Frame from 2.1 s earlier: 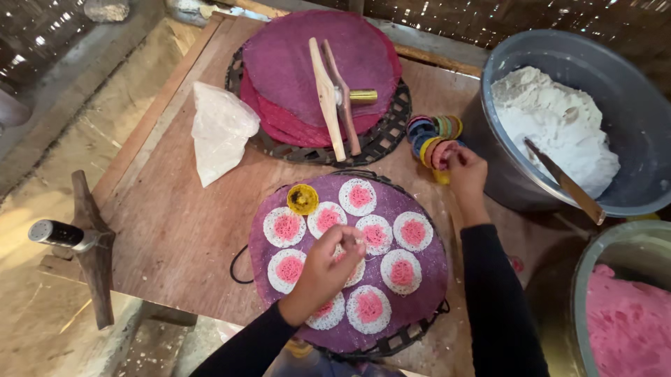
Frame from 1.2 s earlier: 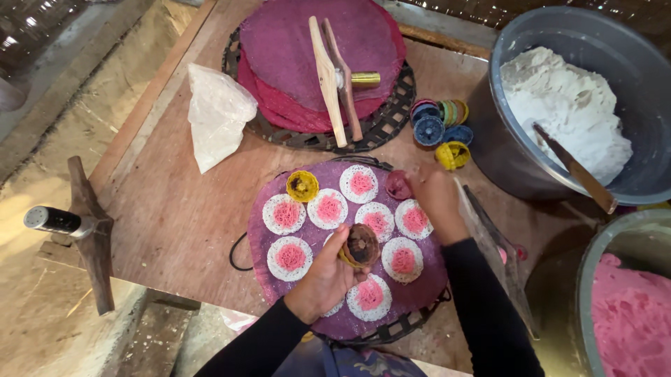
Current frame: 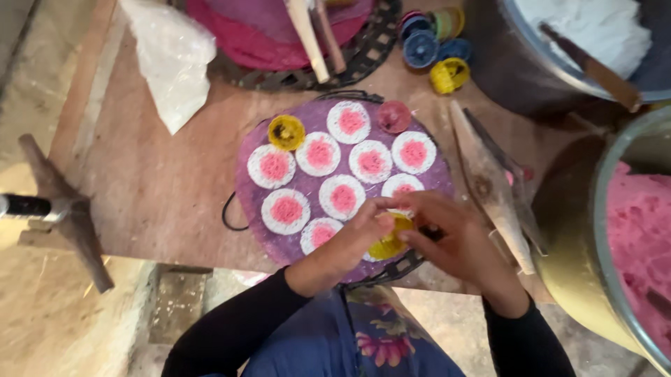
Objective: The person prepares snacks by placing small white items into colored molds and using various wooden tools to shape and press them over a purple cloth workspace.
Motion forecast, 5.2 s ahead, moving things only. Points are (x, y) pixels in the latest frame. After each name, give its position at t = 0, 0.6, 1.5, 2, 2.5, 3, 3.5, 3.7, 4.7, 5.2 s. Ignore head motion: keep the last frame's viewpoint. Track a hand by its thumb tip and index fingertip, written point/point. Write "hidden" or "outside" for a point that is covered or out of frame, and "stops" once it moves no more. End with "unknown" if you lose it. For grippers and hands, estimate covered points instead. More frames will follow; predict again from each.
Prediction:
pink plastic mold: (394, 116) (394, 116) (394, 116) (394, 116) (394, 116) (394, 116) (325, 53) outside outside (107, 49)
brown plastic mold: (425, 226) (415, 223) (415, 223) (415, 223) (415, 223) (415, 223) (436, 173) (433, 129) (290, 72) (243, 103)
yellow plastic mold: (390, 238) (342, 275) (335, 260) (335, 260) (335, 260) (335, 260) (360, 256) (353, 232) (274, 163) (237, 189)
cloth-lined tray of pink and white snacks: (344, 191) (344, 191) (344, 191) (344, 191) (344, 191) (336, 179) (310, 171) (274, 130) (193, 101) (183, 143)
white plastic bag: (173, 61) (173, 61) (165, 33) stops
dark wooden press with black can: (63, 212) (63, 212) (63, 212) (63, 212) (63, 212) (63, 212) (63, 212) (63, 212) outside outside
left hand: (386, 218)/(399, 209) (242, 271)/(243, 260) (181, 77)/(144, 53) (177, 106)/(138, 82) (228, 170)/(226, 172) (198, 177)/(197, 177) (150, 239)/(193, 223) (116, 251)/(168, 213) outside outside
right hand: (411, 233)/(406, 204) (346, 265)/(343, 253) (396, 208)/(395, 191) (462, 253)/(461, 242) (428, 262)/(421, 251) (404, 243)/(411, 231) (434, 221)/(438, 205) (435, 188)/(437, 170) (282, 131)/(281, 120) (208, 144)/(209, 127)

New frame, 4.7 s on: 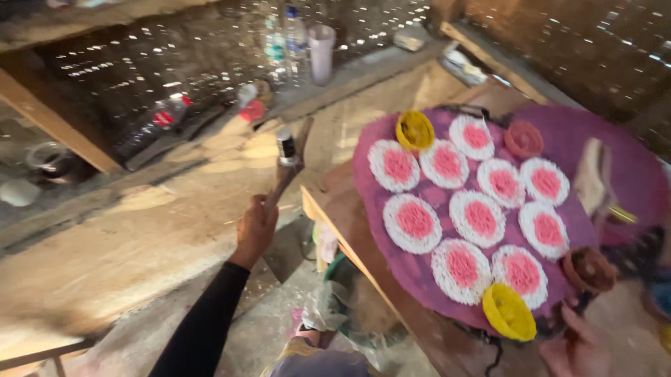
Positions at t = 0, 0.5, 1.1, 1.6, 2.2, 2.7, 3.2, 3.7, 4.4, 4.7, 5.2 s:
pink plastic mold: (523, 138) (464, 158) (464, 171) (458, 173) (553, 91) (493, 135) (408, 158) (397, 158) stops
brown plastic mold: (589, 270) (525, 256) (517, 278) (503, 286) (669, 235) (608, 244) (484, 221) (471, 217) stops
yellow plastic mold: (510, 312) (457, 299) (440, 315) (416, 318) (572, 310) (556, 336) (445, 284) (436, 276) stops
cloth-lined tray of pink and white snacks: (474, 217) (431, 228) (424, 241) (407, 241) (493, 195) (465, 241) (398, 229) (398, 221) stops
white plastic bag: (502, 171) (502, 171) (502, 171) (502, 171) (502, 171) (502, 171) (502, 171) (502, 171) (491, 134) (489, 140) (493, 144)
dark wooden press with black can: (289, 162) (232, 123) (224, 113) (235, 113) (235, 113) (235, 113) (235, 113) (235, 113) (235, 113) (235, 113) hidden
pale wooden press with gold tube: (596, 186) (596, 186) (596, 186) (596, 186) (596, 186) (596, 186) (596, 186) (596, 186) (596, 186) (596, 186) (606, 206)
left hand: (275, 209)/(264, 199) (207, 155)/(201, 140) (186, 123)/(179, 119) (261, 155)/(256, 159) (368, 46)/(414, 56) (301, 74)/(307, 84) (219, 90)/(232, 101) (247, 116)/(236, 123) (271, 169)/(252, 157) (339, 175)/(326, 157) (503, 234)/(511, 210)
right hand: (567, 308)/(572, 301) (491, 261)/(500, 251) (487, 283)/(496, 270) (478, 302)/(482, 291) (649, 291)/(657, 280) (607, 291)/(602, 277) (487, 253)/(487, 238) (499, 233)/(506, 227) (523, 127)/(530, 125) (513, 138)/(541, 131) (587, 239)/(635, 238)

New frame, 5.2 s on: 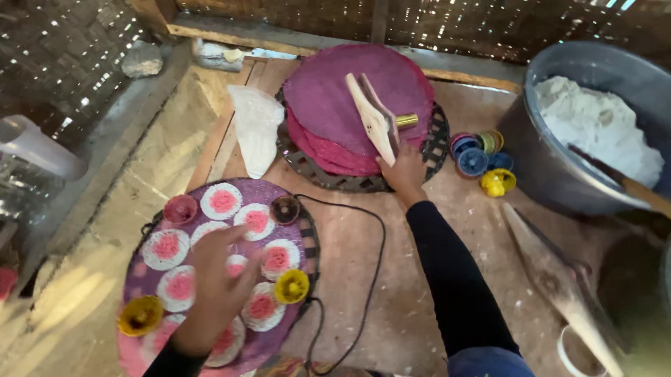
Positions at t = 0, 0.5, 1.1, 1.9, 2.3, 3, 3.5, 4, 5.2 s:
pale wooden press with gold tube: (375, 119) (481, 133) (491, 84) (479, 107) (476, 117) stops
brown woven bamboo tray: hidden (387, 184) (396, 159) (393, 169) (389, 171) (460, 156) (498, 155) (566, 201) outside
stack of purple and red round cloths: (356, 107) (384, 110) (395, 102) (387, 104) (384, 107) (414, 87) (392, 106) (364, 137) (364, 137)
red round mesh cloth: hidden hidden hidden hidden hidden (509, 66) (542, 45) (574, 88) (403, 109)
left hand: (260, 256)/(244, 233) (386, 199)/(388, 168) (396, 174)/(403, 160) (403, 186)/(407, 175) (420, 176)/(402, 155) (443, 177)/(425, 122) (425, 171)/(430, 141) (523, 197)/(508, 155) (363, 125)/(364, 127)
right hand: (377, 160)/(405, 135) (484, 179)/(480, 174) (494, 125)/(497, 124) (460, 130)/(478, 112) (441, 136)/(434, 135) (500, 129)/(485, 126) (563, 126)/(538, 128) (646, 159)/(610, 167) outside

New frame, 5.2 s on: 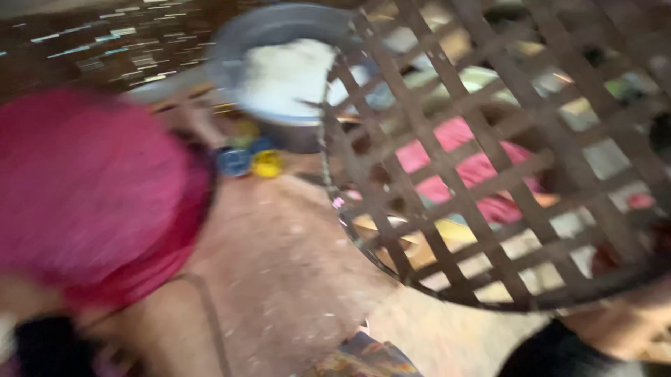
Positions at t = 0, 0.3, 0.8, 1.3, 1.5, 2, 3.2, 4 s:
brown woven bamboo tray: (503, 157) outside outside hidden hidden hidden hidden hidden
red round mesh cloth: (84, 188) (161, 240) stops
left hand: (74, 227)/(76, 228) (274, 200)/(271, 199) (443, 292)/(440, 284) (548, 326)/(544, 306) (569, 317)/(565, 299) (371, 322)/(356, 307) (66, 274)/(14, 317) (49, 282)/(21, 301)
right hand: (670, 212)/(632, 197) outside outside outside outside (402, 245)/(395, 244) (110, 140)/(113, 134) (104, 133)/(112, 125)

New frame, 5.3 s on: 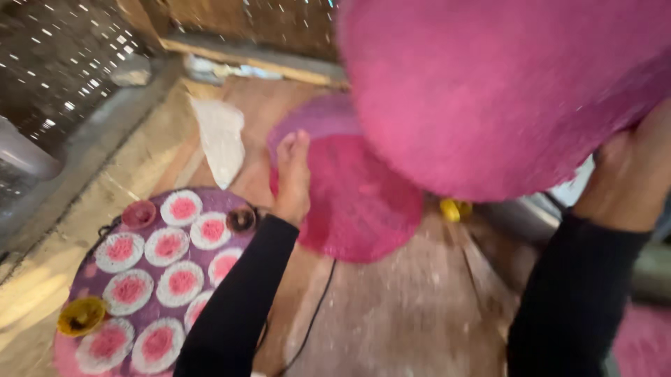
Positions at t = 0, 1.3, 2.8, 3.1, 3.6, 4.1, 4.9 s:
weathered wooden press with red can: (484, 278) (484, 278) (484, 278) (484, 278) (484, 278) (508, 311) outside
dark woven bamboo tray: (514, 105) (395, 347) (398, 358) (390, 349) (397, 355) (390, 337) (407, 344)
bright pink round cloth: (493, 89) (390, 352) (390, 180) (374, 161) stops
purple round mesh cloth: hidden (307, 315) (391, 359) (388, 354) (393, 348) (391, 337) (413, 346)
left hand: (296, 138)/(292, 135) (302, 340)/(312, 340) outside outside/(314, 372) outside (310, 362)/(310, 356) outside
right hand: outside (393, 287)/(400, 259) (413, 242)/(422, 223) (423, 269)/(426, 256) (421, 260)/(427, 258) (525, 374)/(589, 347) outside

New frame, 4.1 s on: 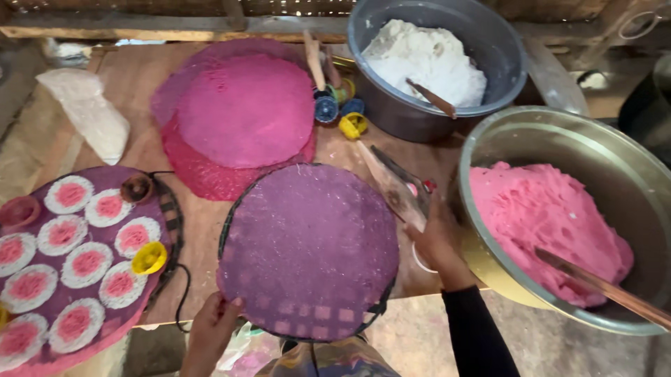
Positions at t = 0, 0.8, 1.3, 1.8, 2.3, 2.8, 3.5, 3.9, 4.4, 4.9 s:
pale wooden press with gold tube: (320, 61) (320, 61) (320, 61) (320, 61) (320, 61) (320, 61) (302, 28) (330, 79) (335, 234) (292, 262)
weathered wooden press with red can: (398, 192) (301, 298) (200, 131) (224, 129) stops
white plastic ring: (428, 254) (428, 254) (396, 243) (259, 268) stops
dark woven bamboo tray: (308, 252) (310, 245) (310, 245) (310, 245) (313, 244) (316, 225) stops
purple round mesh cloth: (308, 251) (310, 241) (310, 241) (310, 241) (312, 243) (314, 223) stops
left hand: (237, 301)/(238, 298) (311, 313)/(297, 279) (221, 153)/(214, 145) (235, 151)/(218, 151) (240, 227)/(225, 223) (226, 230)/(220, 237) (222, 272)/(213, 262) (223, 239)/(210, 236) (176, 216)/(178, 181) (134, 219)/(173, 242)
right hand: (406, 225)/(438, 183) (384, 315)/(387, 269) (406, 273)/(404, 268) (321, 282)/(318, 264) (400, 266)/(408, 247) (345, 129)/(359, 107) (304, 46)/(313, 45) (313, 149)/(312, 144) (360, 267)/(354, 281) (333, 256)/(342, 287)

